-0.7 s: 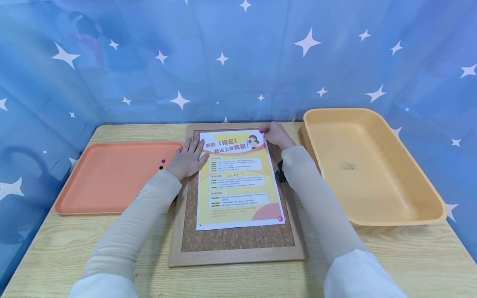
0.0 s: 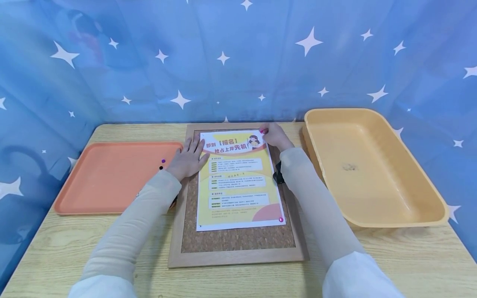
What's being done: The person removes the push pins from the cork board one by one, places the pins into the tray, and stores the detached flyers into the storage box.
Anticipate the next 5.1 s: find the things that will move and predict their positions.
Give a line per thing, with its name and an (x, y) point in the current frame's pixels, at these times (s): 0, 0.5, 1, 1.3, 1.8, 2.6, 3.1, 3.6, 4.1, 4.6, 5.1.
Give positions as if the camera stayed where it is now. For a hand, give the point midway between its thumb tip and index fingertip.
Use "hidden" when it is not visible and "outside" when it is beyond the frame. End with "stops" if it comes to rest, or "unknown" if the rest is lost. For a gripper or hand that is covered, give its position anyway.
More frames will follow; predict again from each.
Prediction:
pink push pin: (262, 132) (262, 131) (260, 132) (262, 132) (262, 126) (249, 130) (236, 139) (216, 153) (195, 166) (178, 178) (172, 186)
right hand: (267, 133) (267, 133) (265, 135) (265, 133) (266, 125) (255, 131) (243, 139) (222, 152) (200, 166) (182, 180) (177, 188)

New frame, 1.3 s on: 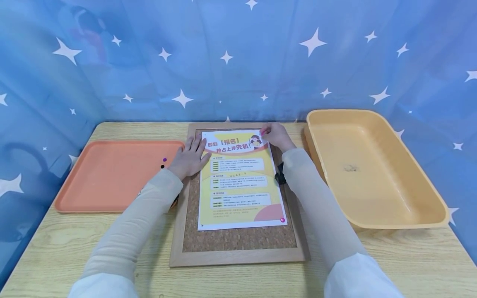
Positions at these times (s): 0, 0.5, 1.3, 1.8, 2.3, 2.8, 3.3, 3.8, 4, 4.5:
pink push pin: (264, 132) (264, 126) (252, 130) (239, 139) (219, 153) (197, 166) (180, 177) (174, 185) (171, 187) (168, 188)
right hand: (267, 133) (269, 125) (258, 131) (245, 139) (225, 152) (202, 166) (185, 180) (179, 187) (176, 190) (172, 191)

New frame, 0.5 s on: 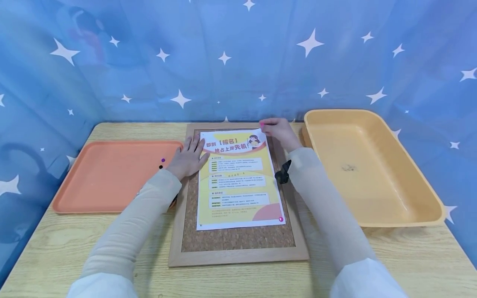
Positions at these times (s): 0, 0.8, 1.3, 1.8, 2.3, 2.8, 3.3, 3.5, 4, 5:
pink push pin: (262, 126) (250, 130) (237, 139) (217, 153) (196, 166) (179, 178) (172, 185) (169, 187) (166, 188) (163, 187)
right hand: (267, 125) (256, 131) (243, 139) (223, 152) (201, 166) (183, 180) (177, 187) (175, 190) (171, 191) (201, 167)

